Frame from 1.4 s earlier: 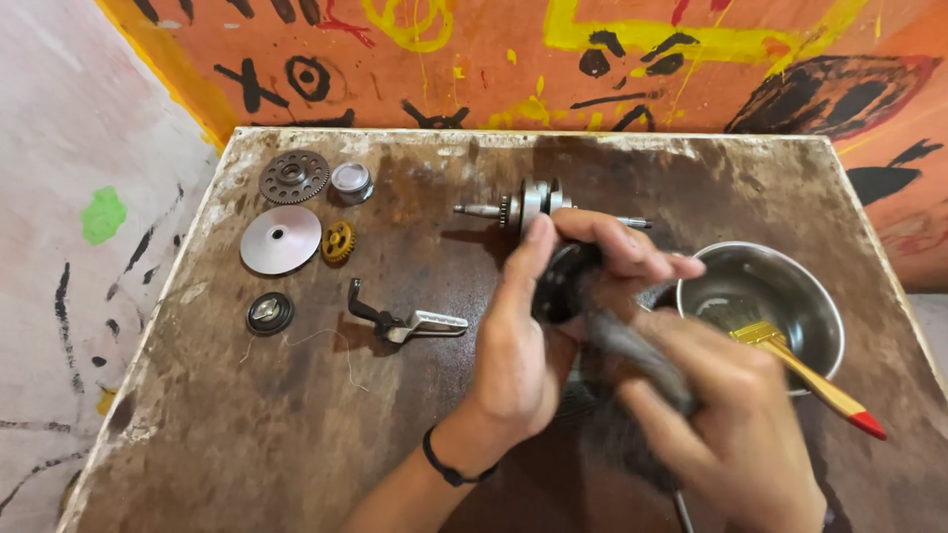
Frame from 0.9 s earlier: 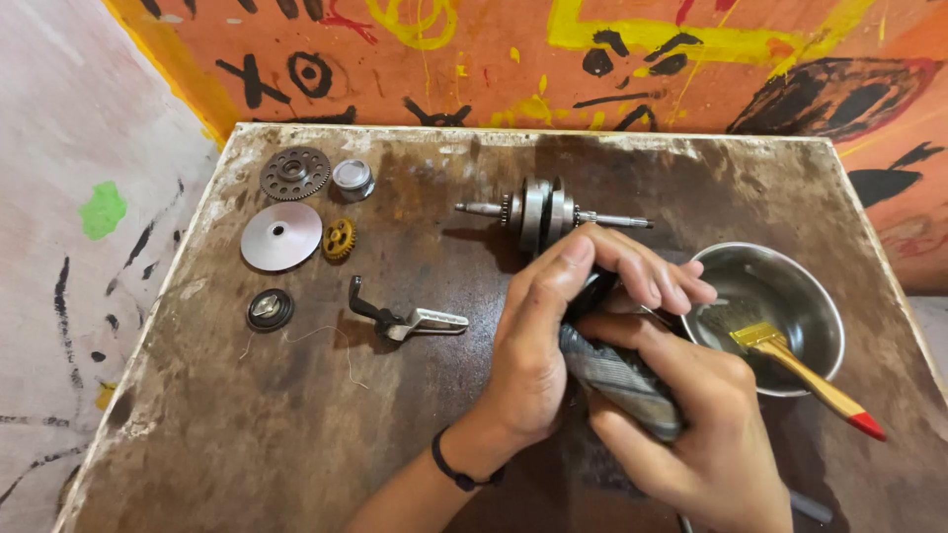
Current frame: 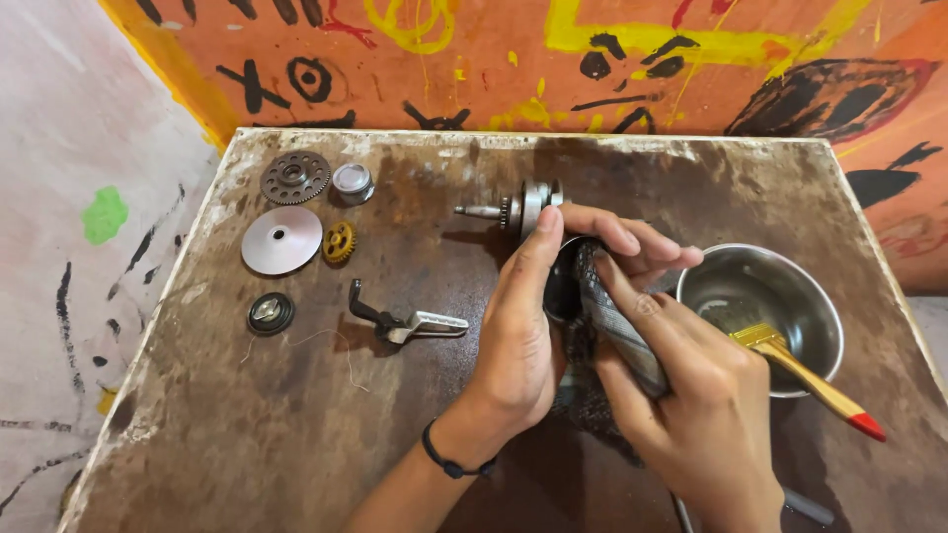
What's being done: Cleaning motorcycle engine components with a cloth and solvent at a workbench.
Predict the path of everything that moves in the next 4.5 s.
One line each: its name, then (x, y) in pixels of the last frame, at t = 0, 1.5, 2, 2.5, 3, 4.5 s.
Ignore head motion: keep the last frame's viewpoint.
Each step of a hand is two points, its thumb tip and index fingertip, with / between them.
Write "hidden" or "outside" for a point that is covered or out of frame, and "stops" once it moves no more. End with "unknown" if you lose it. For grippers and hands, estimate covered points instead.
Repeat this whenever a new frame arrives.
dark round metal clutch bell with holes: (567, 280) (566, 278) (592, 279) (548, 276) (567, 282) (548, 271)
grey patterned cleaning cloth: (616, 338) (610, 349) (613, 352) (592, 362) (627, 337) (587, 350)
left hand: (542, 211)/(617, 257) (550, 217)/(609, 252) (566, 216)/(630, 257) (506, 192)/(574, 257) (521, 211)/(609, 246) (510, 199)/(571, 241)
right hand: (603, 357)/(607, 269) (587, 369)/(589, 284) (590, 378)/(586, 291) (596, 384)/(567, 299) (611, 358)/(601, 278) (567, 375)/(562, 285)

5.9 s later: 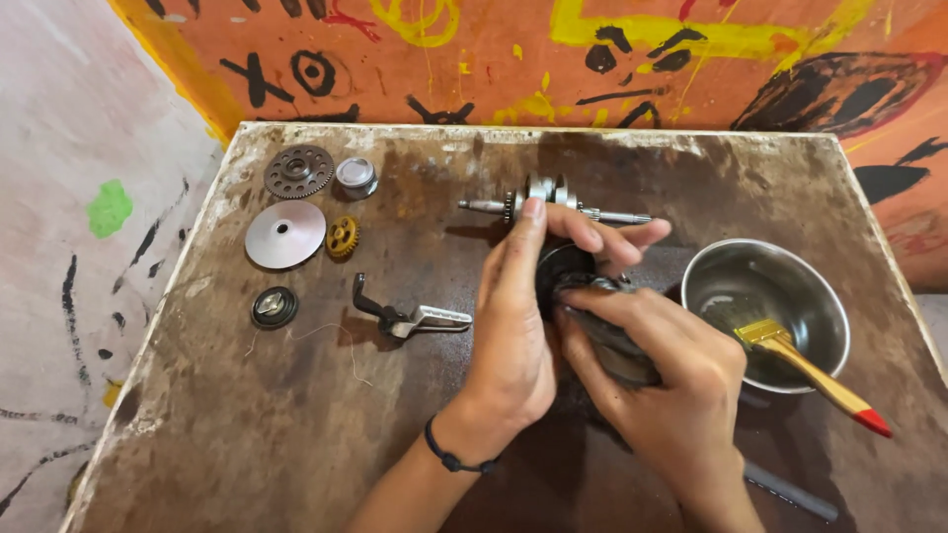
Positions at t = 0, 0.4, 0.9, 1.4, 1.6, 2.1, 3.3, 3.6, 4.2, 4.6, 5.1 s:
dark round metal clutch bell with holes: (563, 277) (534, 265) (544, 271) (558, 274) (561, 262) (564, 273) (615, 263) (793, 211) (783, 240) (741, 243) (707, 286)
grey patterned cleaning cloth: (613, 341) (578, 341) (579, 319) (577, 373) (585, 363) (590, 369) (637, 334) (743, 296) (698, 324) (683, 330) (710, 334)
left hand: (520, 205)/(583, 251) (486, 193)/(544, 235) (486, 193)/(549, 234) (503, 203)/(571, 265) (511, 199)/(583, 241) (517, 207)/(598, 254) (531, 250)/(609, 160) (718, 396)/(690, 224) (581, 283)/(601, 208) (640, 312)/(647, 215) (666, 326)/(675, 292)
right hand: (576, 323)/(591, 297) (561, 343)/(565, 287) (564, 331)/(554, 290) (563, 353)/(555, 312) (573, 347)/(565, 304) (576, 345)/(562, 302) (643, 298)/(673, 302) (798, 247)/(807, 261) (872, 244)/(815, 205) (739, 280)/(751, 242) (791, 246)/(739, 282)

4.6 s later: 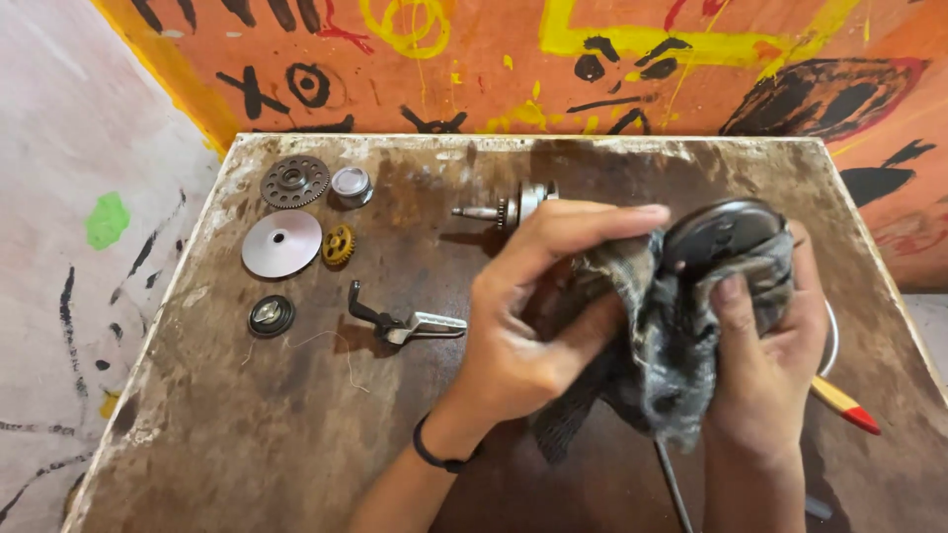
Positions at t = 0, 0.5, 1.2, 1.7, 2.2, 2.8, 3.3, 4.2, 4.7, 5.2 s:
dark round metal clutch bell with holes: (721, 240) (690, 283) (623, 229) (643, 266) (641, 267) (623, 254) (603, 255) (574, 266) (534, 279) (547, 287)
grey patterned cleaning cloth: (667, 326) (695, 331) (629, 318) (664, 316) (655, 332) (641, 324) (620, 345) (581, 354) (566, 356) (576, 349)
left hand: (625, 310)/(627, 214) (650, 322)/(659, 289) (609, 269)/(595, 229) (634, 303)/(637, 269) (633, 303)/(634, 268) (622, 280)/(626, 226) (625, 292)/(603, 172) (560, 243)/(563, 254) (487, 190)/(519, 266) (488, 190)/(521, 258)
right hand: (720, 276)/(731, 240) (769, 242)/(722, 279) (670, 257)/(668, 237) (680, 265)/(675, 266) (685, 266)/(679, 276) (633, 291)/(655, 271) (608, 318)/(632, 292) (589, 305)/(585, 279) (558, 331)/(564, 314) (578, 311)/(584, 295)

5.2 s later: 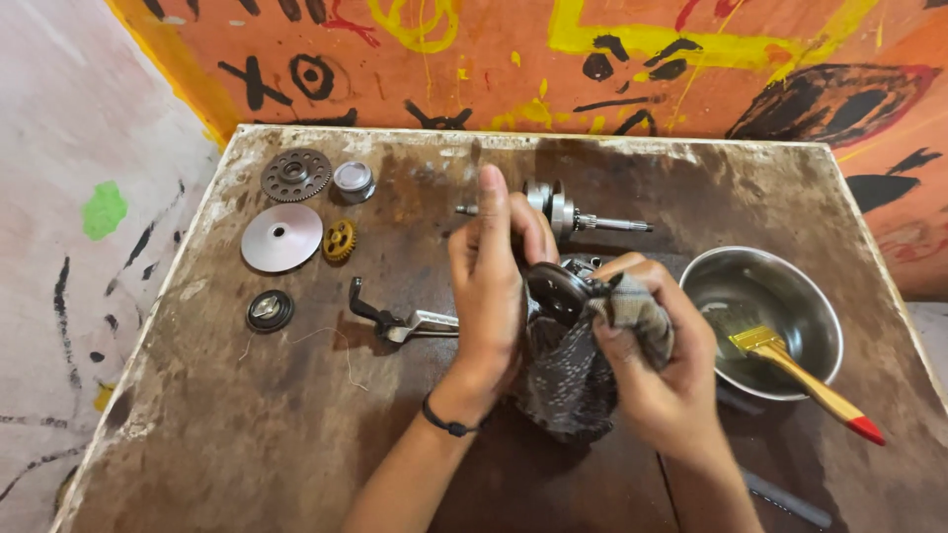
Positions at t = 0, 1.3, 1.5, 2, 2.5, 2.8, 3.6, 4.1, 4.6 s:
dark round metal clutch bell with holes: (557, 292) (593, 211) (615, 215) (656, 227) (606, 220) (616, 225) (613, 234) (618, 235) (626, 256)
grey patterned cleaning cloth: (585, 355) (584, 305) (597, 304) (626, 311) (613, 316) (612, 316) (617, 332) (629, 331) (620, 333)
left hand: (499, 191)/(530, 261) (539, 202)/(618, 182) (572, 216)/(637, 198) (597, 239)/(642, 218) (577, 225)/(613, 189) (582, 229)/(613, 195) (584, 234)/(624, 197) (580, 234)/(623, 198) (592, 244)/(623, 217)
right hand: (588, 316)/(595, 301) (598, 306)/(597, 242) (611, 299)/(620, 226) (652, 313)/(641, 244) (648, 319)/(628, 244) (637, 321)/(615, 245) (655, 329)/(635, 250) (663, 324)/(649, 253) (639, 339)/(627, 258)

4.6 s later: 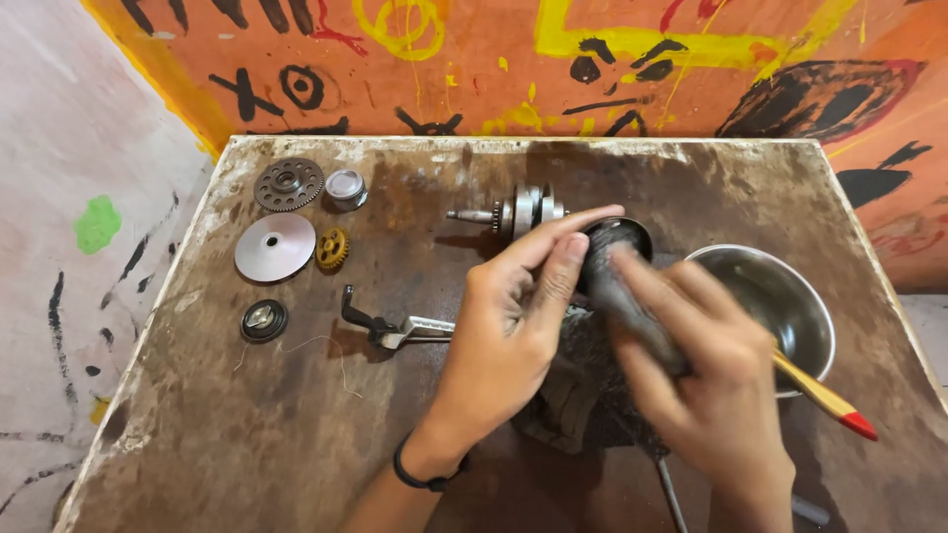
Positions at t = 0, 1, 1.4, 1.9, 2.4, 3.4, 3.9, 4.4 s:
dark round metal clutch bell with holes: (613, 252) (591, 247) (594, 268) (629, 303) (519, 268) (589, 298) (568, 304) (548, 298)
grey patterned cleaning cloth: (610, 329) (615, 325) (624, 320) (640, 348) (607, 319) (623, 345) (621, 366) (612, 370)
left hand: (579, 240)/(610, 214) (570, 241)/(593, 201) (607, 263)/(603, 237) (632, 281)/(634, 262) (492, 233)/(541, 244) (571, 231)/(674, 275) (544, 222)/(650, 274) (516, 216)/(609, 276)
right hand: (630, 335)/(616, 254) (636, 275)/(658, 211) (677, 262)/(668, 218) (701, 262)/(677, 292) (644, 275)/(644, 239) (604, 326)/(619, 308) (597, 331)/(617, 316) (590, 342)/(608, 326)

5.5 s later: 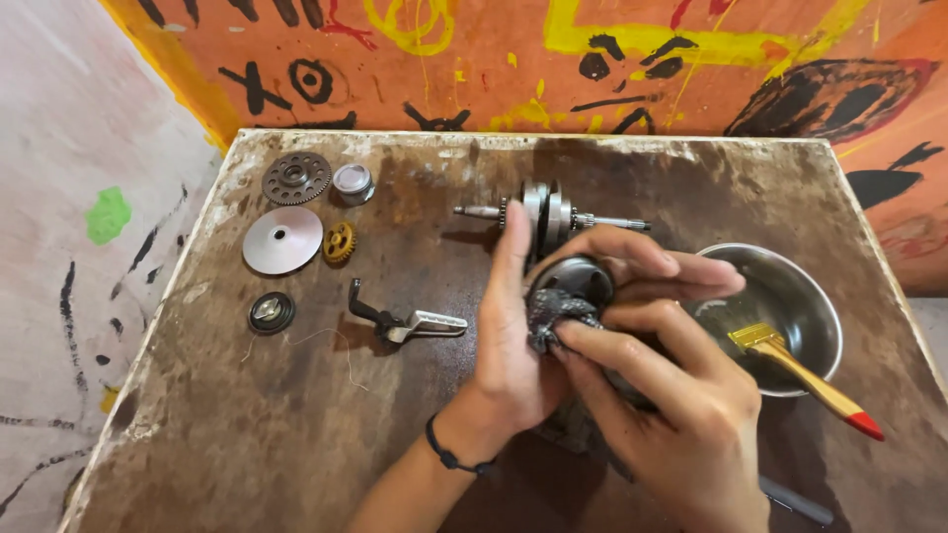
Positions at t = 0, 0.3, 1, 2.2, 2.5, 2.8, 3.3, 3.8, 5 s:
dark round metal clutch bell with holes: (570, 295) (569, 294) (551, 289) (577, 286) (581, 293) (573, 291) (564, 290) (585, 298) (572, 296)
grey patterned cleaning cloth: (592, 355) (610, 363) (605, 372) (619, 351) (629, 343) (622, 347) (624, 335) (640, 338) (599, 390)
left hand: (507, 208)/(640, 276) (507, 200)/(648, 279) (488, 195)/(619, 278) (493, 204)/(625, 297) (446, 213)/(674, 193) (471, 207)/(679, 211) (466, 211)/(633, 167) (509, 205)/(697, 232) (557, 220)/(666, 266)
right hand: (594, 335)/(603, 309) (590, 327)/(598, 294) (589, 339)/(589, 313) (603, 325)/(612, 297) (613, 317)/(625, 292) (606, 322)/(613, 297) (597, 322)/(615, 309) (609, 321)/(635, 310) (583, 331)/(595, 307)

